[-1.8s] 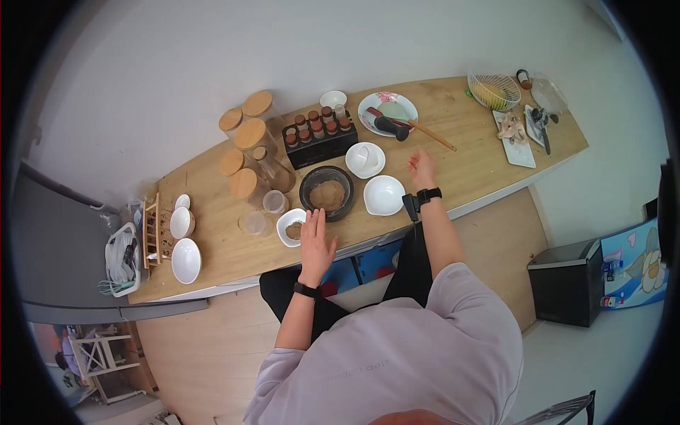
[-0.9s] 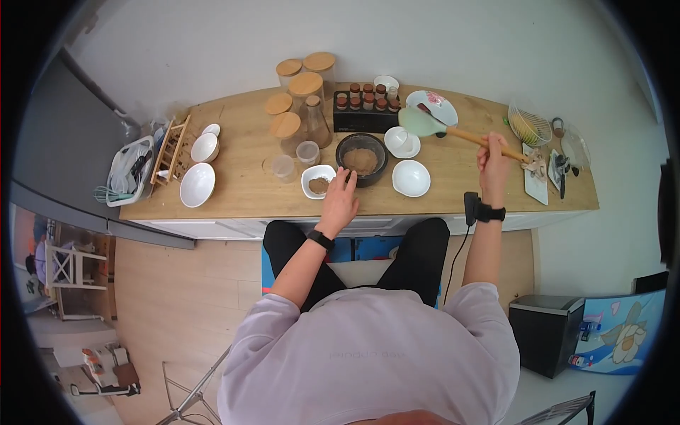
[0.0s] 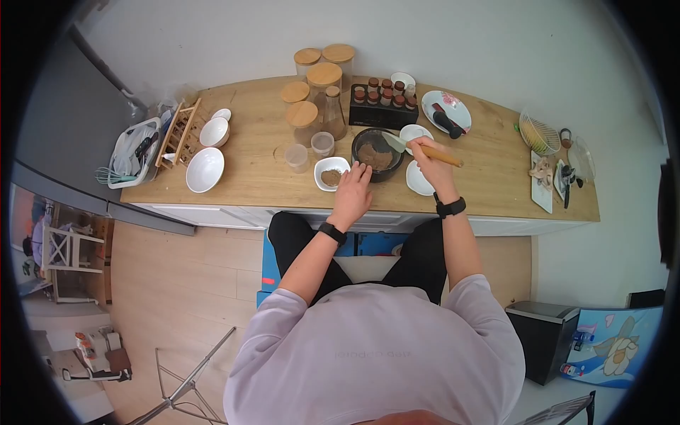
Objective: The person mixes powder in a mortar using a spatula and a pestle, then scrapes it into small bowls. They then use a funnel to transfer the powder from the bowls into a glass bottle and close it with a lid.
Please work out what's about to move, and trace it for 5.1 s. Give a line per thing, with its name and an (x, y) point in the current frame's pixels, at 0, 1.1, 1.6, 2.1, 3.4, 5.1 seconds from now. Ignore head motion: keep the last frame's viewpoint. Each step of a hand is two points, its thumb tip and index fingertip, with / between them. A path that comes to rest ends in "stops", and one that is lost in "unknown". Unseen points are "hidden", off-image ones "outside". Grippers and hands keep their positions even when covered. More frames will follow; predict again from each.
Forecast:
green silicone spatula with wooden handle: (424, 150) (416, 150) (411, 157) (420, 161) (427, 135) (423, 150)
right hand: (412, 144)/(413, 148) (405, 143)/(404, 152) (402, 151)/(399, 152) (410, 157)/(406, 158) (414, 134)/(414, 133) (402, 139)/(401, 153)

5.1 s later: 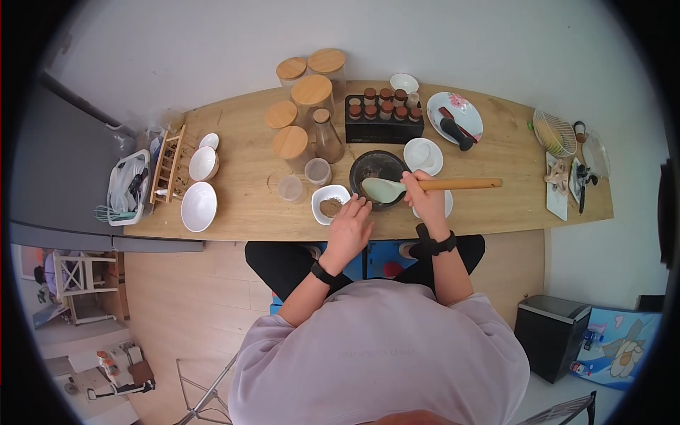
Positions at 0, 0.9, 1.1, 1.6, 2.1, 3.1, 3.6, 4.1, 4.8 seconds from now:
green silicone spatula with wooden handle: (430, 185) (429, 169) (423, 184) (425, 182) (427, 189) (417, 200) (418, 207) (408, 203) (424, 190)
right hand: (405, 172)/(405, 187) (400, 163)/(407, 176) (401, 168)/(411, 178) (399, 172)/(406, 185) (398, 180)/(404, 183) (394, 188)/(393, 182) (389, 194)/(389, 191) (385, 183)/(390, 187) (401, 165)/(404, 174)

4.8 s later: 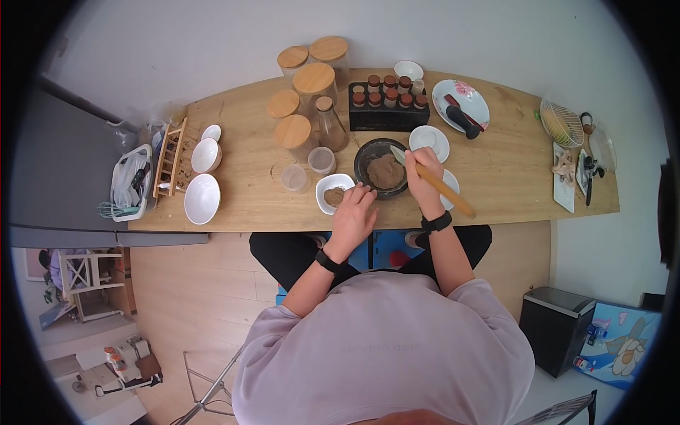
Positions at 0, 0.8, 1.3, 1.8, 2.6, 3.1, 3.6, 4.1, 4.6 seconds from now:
green silicone spatula with wooden handle: (430, 178) (428, 162) (435, 158) (423, 178) (410, 177) (408, 182) (416, 172) (426, 143) (433, 154)
right hand: (406, 153)/(410, 162) (396, 150)/(398, 166) (399, 148)/(400, 165) (396, 158)/(400, 163) (385, 164)/(390, 166) (377, 174)/(380, 174) (379, 172)/(384, 174) (389, 147)/(399, 150) (397, 144)/(406, 152)

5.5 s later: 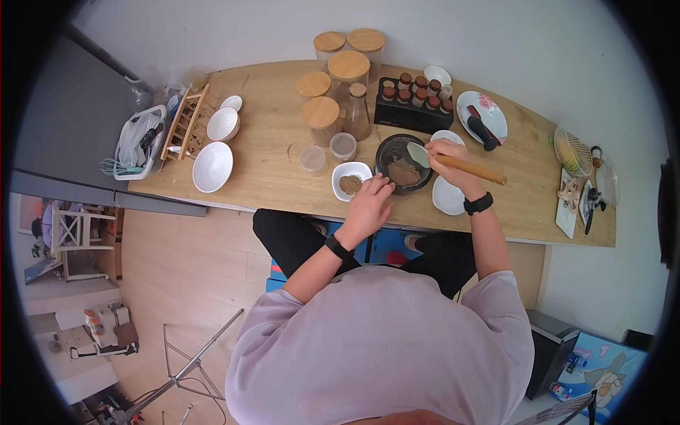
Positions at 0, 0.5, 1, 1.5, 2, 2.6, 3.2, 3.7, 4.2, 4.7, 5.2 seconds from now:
green silicone spatula with wooden handle: (454, 163) (454, 191) (441, 186) (452, 149) (442, 140) (466, 151) (435, 159) (448, 163) (460, 148) (446, 158) (450, 178)
right hand: (430, 158)/(432, 155) (435, 173)/(436, 171) (429, 167)/(432, 167) (431, 152)/(432, 154) (418, 139)/(424, 161) (439, 147)/(440, 158) (414, 165)/(417, 161) (424, 169)/(424, 166) (431, 154)/(433, 153) (421, 167)/(422, 167) (421, 168)/(422, 166)

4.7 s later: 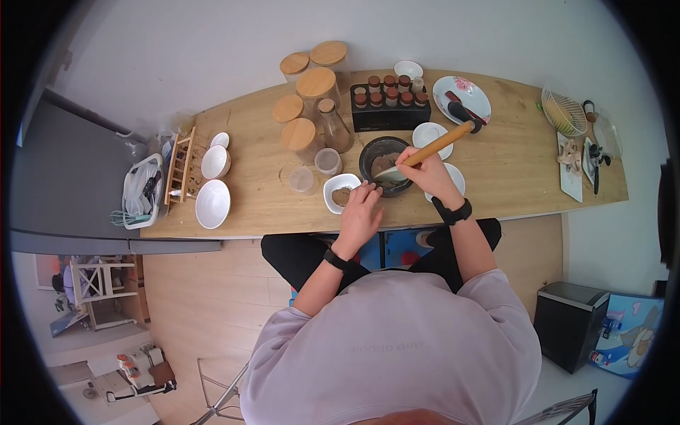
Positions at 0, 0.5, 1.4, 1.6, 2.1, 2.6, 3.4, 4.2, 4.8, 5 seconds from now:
green silicone spatula with wooden handle: (424, 152) (433, 170) (436, 157) (429, 158) (429, 152) (424, 167) (435, 161) (431, 152) (428, 155) (434, 150)
right hand: (401, 166)/(402, 166) (402, 167)/(403, 165) (401, 156)/(400, 158) (400, 157)/(398, 160) (400, 156)/(399, 159) (397, 160)/(398, 159) (403, 161)/(401, 162) (403, 155)/(403, 157) (398, 155)/(397, 158) (403, 152)/(402, 154)

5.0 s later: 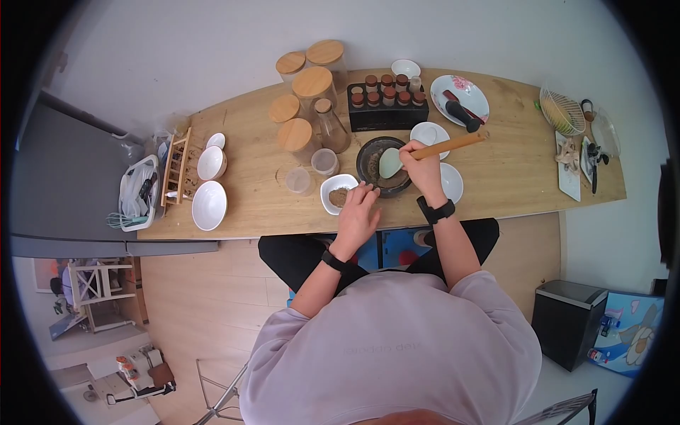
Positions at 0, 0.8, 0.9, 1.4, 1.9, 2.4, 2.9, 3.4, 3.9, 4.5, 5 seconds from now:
green silicone spatula with wooden handle: (432, 150) (432, 150) (435, 153) (426, 151) (418, 156) (435, 150) (436, 153) (441, 151) (430, 152) (431, 149) (438, 149)
right hand: (401, 152)/(400, 155) (401, 155)/(401, 158) (399, 160)/(400, 163) (395, 160)/(397, 161) (402, 155)/(406, 157) (403, 156)/(403, 159) (400, 156)/(400, 158) (413, 149)/(416, 150) (396, 154)/(396, 156) (401, 155)/(402, 157) (407, 152)/(409, 153)

